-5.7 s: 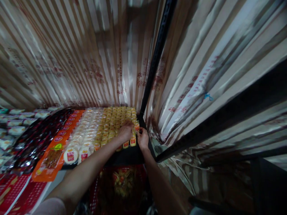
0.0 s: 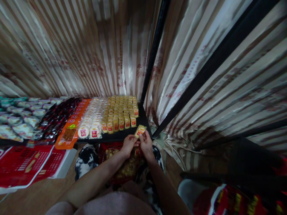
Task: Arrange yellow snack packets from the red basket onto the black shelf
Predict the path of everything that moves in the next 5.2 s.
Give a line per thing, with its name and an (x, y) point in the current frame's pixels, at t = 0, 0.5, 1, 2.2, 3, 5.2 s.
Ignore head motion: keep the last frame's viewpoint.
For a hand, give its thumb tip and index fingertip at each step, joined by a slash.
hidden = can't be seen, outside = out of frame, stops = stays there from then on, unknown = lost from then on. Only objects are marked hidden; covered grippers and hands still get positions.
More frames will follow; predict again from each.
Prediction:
yellow snack packet: (140, 131) (142, 118) (138, 115) stops
left hand: (138, 137)/(136, 137) (140, 126)/(141, 123) (137, 126)/(139, 125) (137, 126)/(137, 125) (137, 139)/(140, 139) unknown
right hand: (140, 134)/(142, 128) (142, 120)/(143, 115) (138, 117)/(139, 112) (138, 118)/(139, 116) (141, 126)/(141, 124) (121, 154)/(120, 151)

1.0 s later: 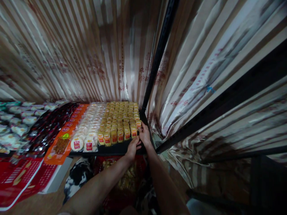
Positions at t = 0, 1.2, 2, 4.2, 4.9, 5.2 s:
yellow snack packet: hidden hidden hidden (116, 169) (127, 162) (136, 155)
left hand: (138, 138)/(140, 137) (137, 139)/(138, 136) (138, 155)/(140, 155) unknown
right hand: (139, 127)/(140, 121) (138, 128)/(140, 126) (142, 139)/(142, 136) (119, 170)/(118, 165) (128, 167)/(128, 162) (135, 160)/(137, 154)

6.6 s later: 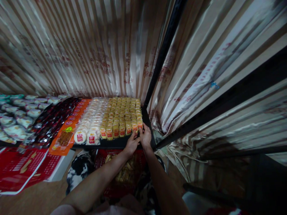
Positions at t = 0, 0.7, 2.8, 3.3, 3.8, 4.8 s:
yellow snack packet: hidden hidden hidden hidden (120, 163) (133, 151)

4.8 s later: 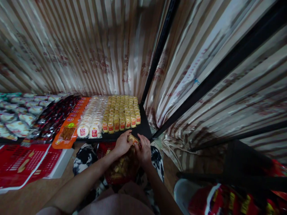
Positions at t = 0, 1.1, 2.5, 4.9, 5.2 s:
yellow snack packet: (133, 140) (139, 121) stops
left hand: (130, 141)/(131, 131) (136, 133)/(138, 126) (137, 132)/(137, 125) unknown
right hand: (136, 142)/(138, 135) (140, 123)/(142, 119) (139, 124)/(141, 119) unknown

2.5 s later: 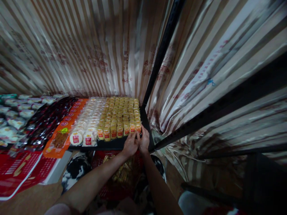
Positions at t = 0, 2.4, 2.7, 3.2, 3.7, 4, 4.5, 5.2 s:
yellow snack packet: hidden hidden (115, 164) (119, 161) (125, 152) (133, 145) (138, 122) (143, 96)

